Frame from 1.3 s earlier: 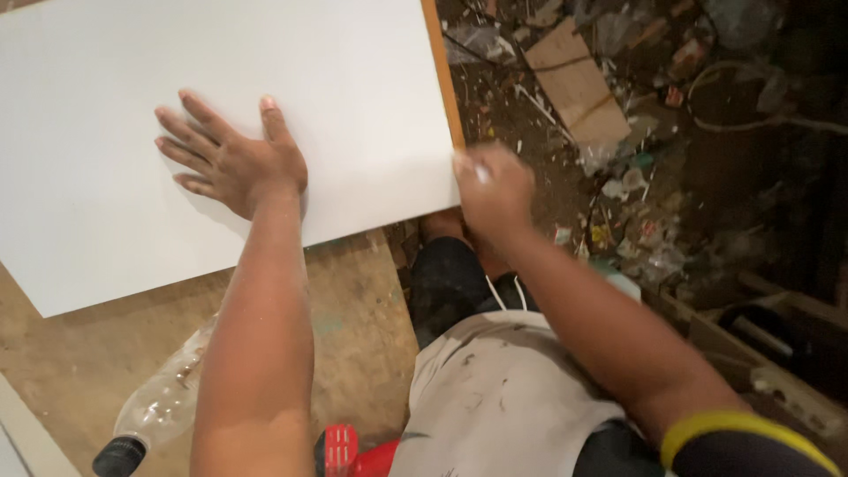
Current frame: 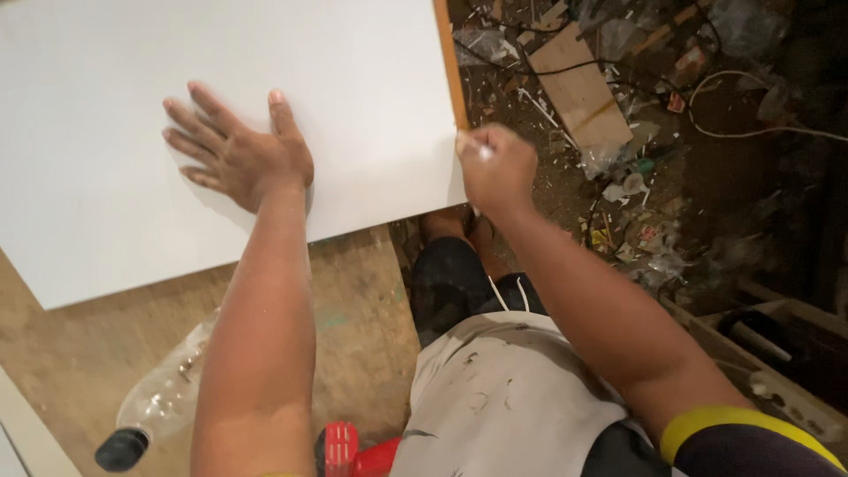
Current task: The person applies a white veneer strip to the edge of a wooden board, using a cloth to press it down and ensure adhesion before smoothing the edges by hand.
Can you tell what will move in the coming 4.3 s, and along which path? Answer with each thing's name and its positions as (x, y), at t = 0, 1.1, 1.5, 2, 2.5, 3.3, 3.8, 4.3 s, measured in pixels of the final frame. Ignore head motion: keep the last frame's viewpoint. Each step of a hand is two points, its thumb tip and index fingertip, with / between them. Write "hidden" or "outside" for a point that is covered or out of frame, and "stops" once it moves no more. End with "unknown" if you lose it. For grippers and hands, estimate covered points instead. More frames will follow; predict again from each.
small whitish cloth wad: (477, 148) (499, 181) (500, 208) (465, 97) (458, 142) (460, 139) (458, 109) (442, 66)
right hand: (463, 144)/(465, 152) (487, 174)/(490, 176) (488, 200)/(492, 206) (456, 78)/(459, 97) (454, 138)/(453, 143) (456, 131)/(452, 139) (453, 104)/(447, 111) (445, 72)/(437, 74)

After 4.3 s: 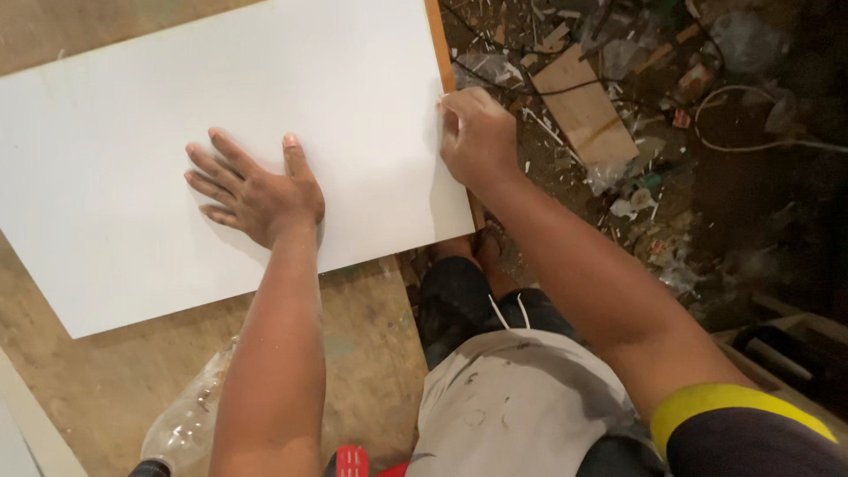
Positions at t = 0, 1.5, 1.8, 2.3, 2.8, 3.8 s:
small whitish cloth wad: (445, 106) (457, 164) (459, 154) (452, 126) (463, 155) (456, 96)
left hand: (292, 142)/(212, 136) (286, 143)/(208, 139) (286, 143)/(208, 139) (291, 142)/(210, 137) (286, 137)/(206, 134) outside
right hand: (448, 112)/(440, 114) (462, 167)/(454, 174) (459, 154)/(454, 163) (447, 125)/(444, 130) (459, 146)/(458, 159) (442, 89)/(444, 87)

